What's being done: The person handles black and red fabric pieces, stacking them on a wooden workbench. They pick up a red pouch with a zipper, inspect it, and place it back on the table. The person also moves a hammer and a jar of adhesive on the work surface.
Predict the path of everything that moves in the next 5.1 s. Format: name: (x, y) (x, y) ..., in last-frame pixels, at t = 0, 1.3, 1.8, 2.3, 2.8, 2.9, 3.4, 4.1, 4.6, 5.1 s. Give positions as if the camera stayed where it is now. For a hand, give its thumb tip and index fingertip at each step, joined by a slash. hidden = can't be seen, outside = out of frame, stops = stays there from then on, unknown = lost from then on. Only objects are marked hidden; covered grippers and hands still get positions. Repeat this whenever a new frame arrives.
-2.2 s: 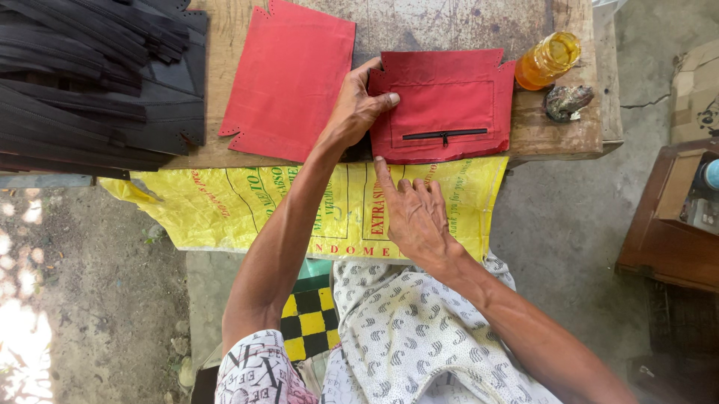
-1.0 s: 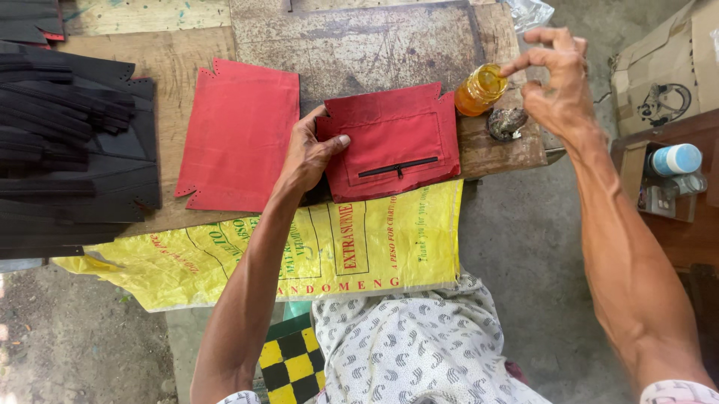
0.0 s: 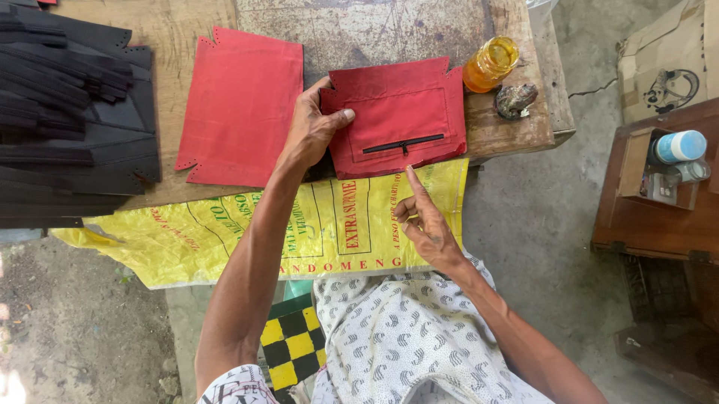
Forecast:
right hand: (408, 227)/(416, 170) (403, 230)/(412, 166) (396, 233)/(397, 171) (397, 235)/(393, 173) (381, 243)/(363, 180) (379, 240)/(361, 179) (370, 232)/(344, 176) (416, 228)/(395, 175) (460, 202)/(450, 160) (485, 185)/(470, 160)

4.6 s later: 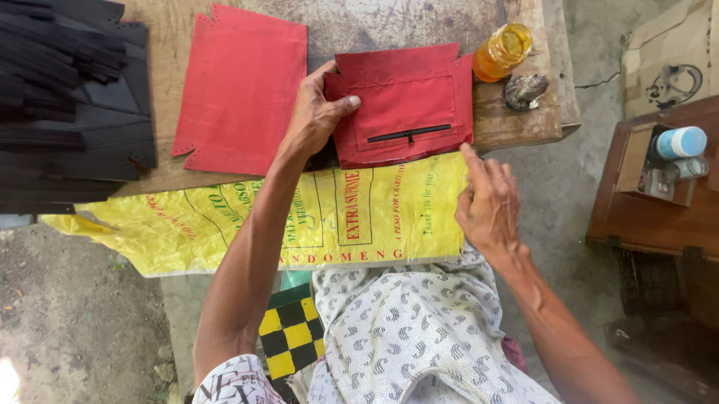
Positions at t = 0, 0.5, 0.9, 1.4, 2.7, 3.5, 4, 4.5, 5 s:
red fabric panel with black zipper: (402, 105) (406, 105) (407, 104) (407, 106) (407, 109) (410, 119) (408, 120) (412, 119) (396, 39)
left hand: (362, 101)/(363, 70) (361, 101)/(363, 68) (360, 101)/(362, 67) (362, 102)/(362, 71) (367, 103)/(364, 74) (373, 118)/(369, 86) (370, 117)/(365, 85) (372, 116)/(366, 89) (313, 31)/outside
right hand: (471, 191)/(462, 148) (497, 174)/(481, 148) (483, 159)/(456, 147) (491, 179)/(465, 147) (523, 116)/(512, 109) (498, 151)/(476, 151) (455, 207)/(459, 155) (451, 218)/(426, 173) (561, 155)/(568, 127)

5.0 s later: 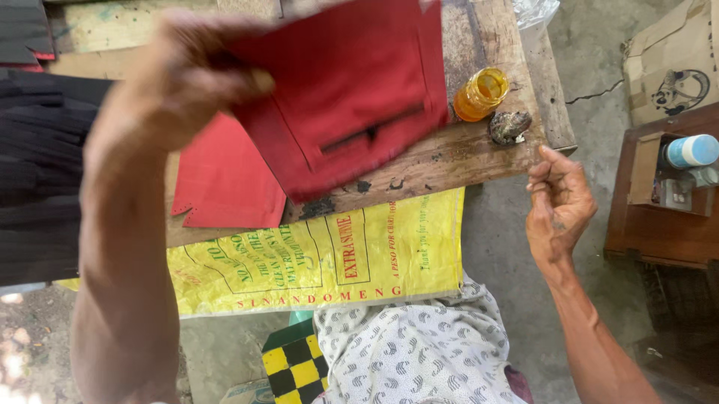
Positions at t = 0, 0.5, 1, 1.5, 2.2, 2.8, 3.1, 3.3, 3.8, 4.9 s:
red fabric panel with black zipper: (348, 92) outside outside outside outside outside outside outside outside outside
plain red fabric panel: (225, 174) (225, 174) (225, 174) (225, 174) (225, 174) (225, 174) (225, 174) (225, 174) (225, 174) (241, 142)
left hand: (273, 82)/(287, 41) (427, 21)/(421, 12) (438, 31)/(439, 41) (430, 27)/(433, 29) (421, 17)/(420, 33) (281, 193)/(252, 154) (363, 90)/(358, 84) outside outside (249, 190)/(190, 153)
right hand: (537, 176)/(541, 149) (500, 186)/(494, 155) (498, 192)/(490, 159) (496, 197)/(484, 163) (497, 201)/(498, 161) (550, 108)/(573, 65) (524, 18)/outside (502, 24)/outside (494, 1)/outside (498, 139)/(513, 123)

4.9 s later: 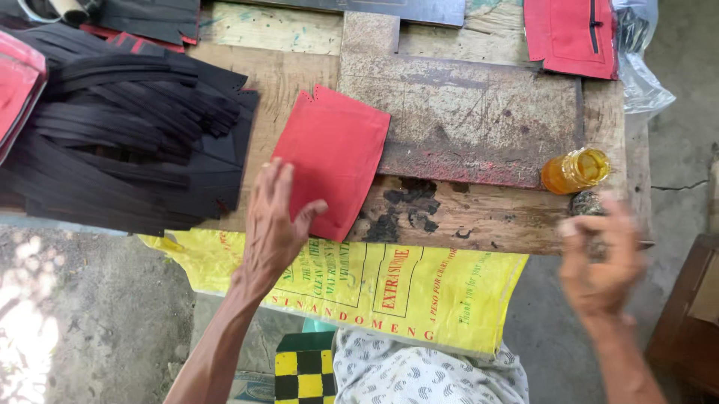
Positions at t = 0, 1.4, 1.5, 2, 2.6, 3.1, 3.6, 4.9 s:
plain red fabric panel: (329, 160) (446, 190) (448, 193) (453, 189) (451, 190) stops
left hand: (322, 205)/(285, 160) (415, 198)/(412, 171) (416, 200)/(412, 173) (411, 206)/(420, 178) stops
right hand: (573, 223)/(593, 214) (578, 200)/(561, 168) (579, 200)/(561, 168) (612, 194)/(587, 182) (514, 288)/(521, 239) (503, 291)/(511, 236) (481, 292)/(481, 241) (517, 283)/(515, 237)

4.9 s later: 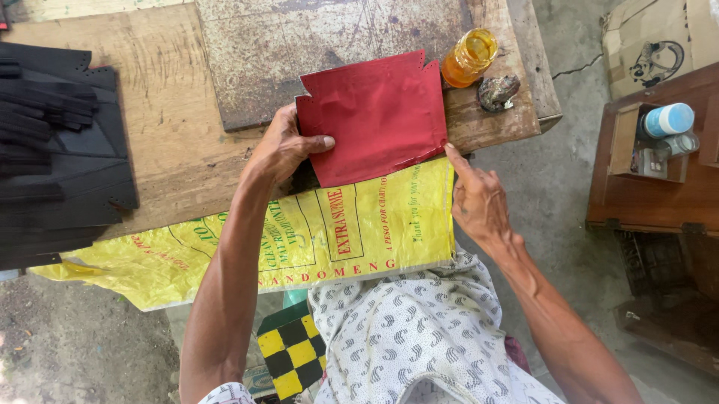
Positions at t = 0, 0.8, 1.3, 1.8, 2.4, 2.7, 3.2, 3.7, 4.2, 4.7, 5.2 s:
left hand: (336, 142)/(337, 113) (337, 144)/(336, 112) (337, 140)/(336, 112) (341, 141)/(277, 56) (333, 154)/(329, 98) (330, 160)/(326, 101) (331, 165)/(329, 110) stops
right hand: (465, 190)/(451, 145) (448, 201)/(441, 152) (493, 148)/(472, 112) (511, 84)/(480, 51) (533, 56)/(501, 61) (535, 89)/(511, 87) (393, 233)/(399, 172) (390, 240)/(387, 179) (377, 250)/(361, 189) (371, 249)/(344, 194) (366, 242)/(333, 190)

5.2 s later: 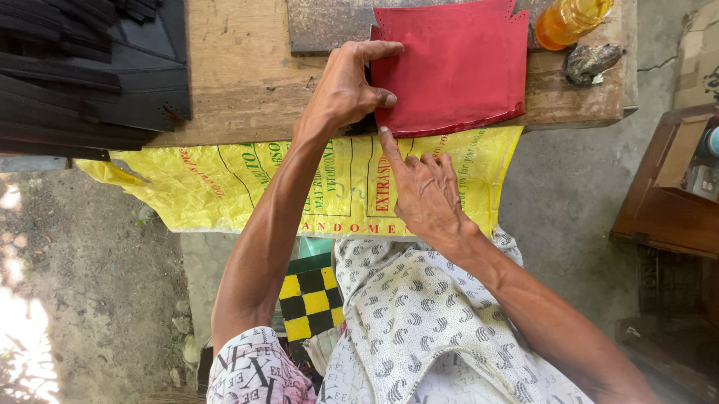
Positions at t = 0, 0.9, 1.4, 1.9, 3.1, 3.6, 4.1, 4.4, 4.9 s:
right hand: (412, 193)/(388, 130) (419, 205)/(414, 138) (408, 195)/(387, 131) (480, 178)/(497, 118) (516, 161)/(522, 102) (525, 155)/(520, 106) (611, 58)/(593, 48) (615, 18)/(601, 11) (465, 185)/(486, 125)

